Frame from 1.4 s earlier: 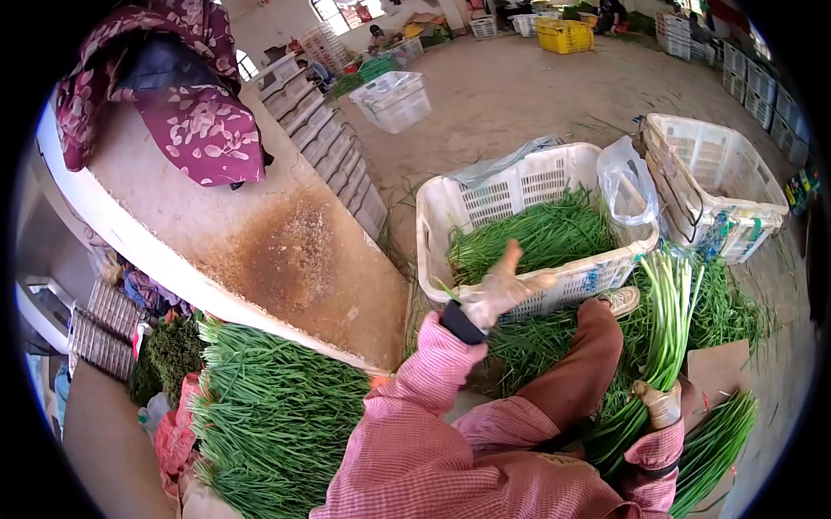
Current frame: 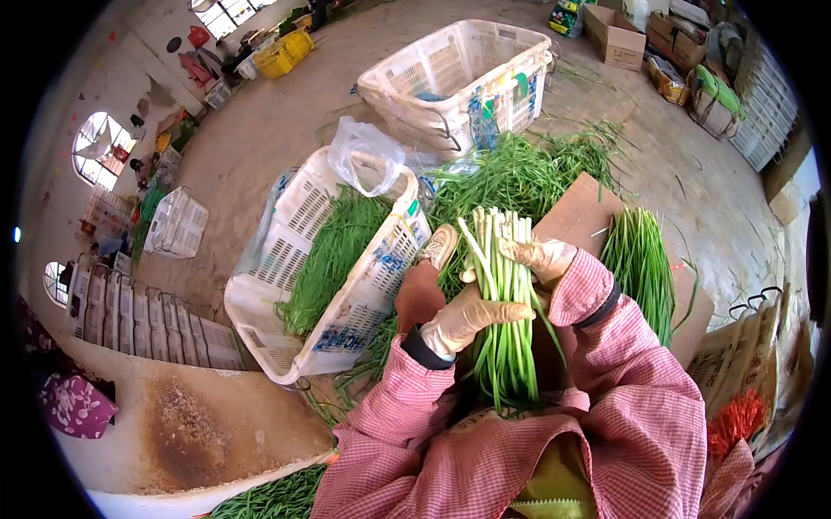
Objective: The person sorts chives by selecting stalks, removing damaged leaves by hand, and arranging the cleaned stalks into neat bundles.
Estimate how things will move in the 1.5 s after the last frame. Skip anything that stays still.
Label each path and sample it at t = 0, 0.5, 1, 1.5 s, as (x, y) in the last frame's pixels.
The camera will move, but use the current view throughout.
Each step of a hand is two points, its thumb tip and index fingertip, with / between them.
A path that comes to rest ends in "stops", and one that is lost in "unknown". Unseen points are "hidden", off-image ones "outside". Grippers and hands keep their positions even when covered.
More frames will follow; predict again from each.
bunch of green chives with white stems: (505, 309) (450, 256) (469, 257) (469, 262)
left hand: (525, 319)/(532, 295) (451, 218)/(439, 202) (399, 215)/(384, 202) (357, 205)/(342, 183)
right hand: (510, 248)/(471, 254) (469, 272)/(488, 153) (459, 283)/(450, 256) (465, 287)/(451, 265)

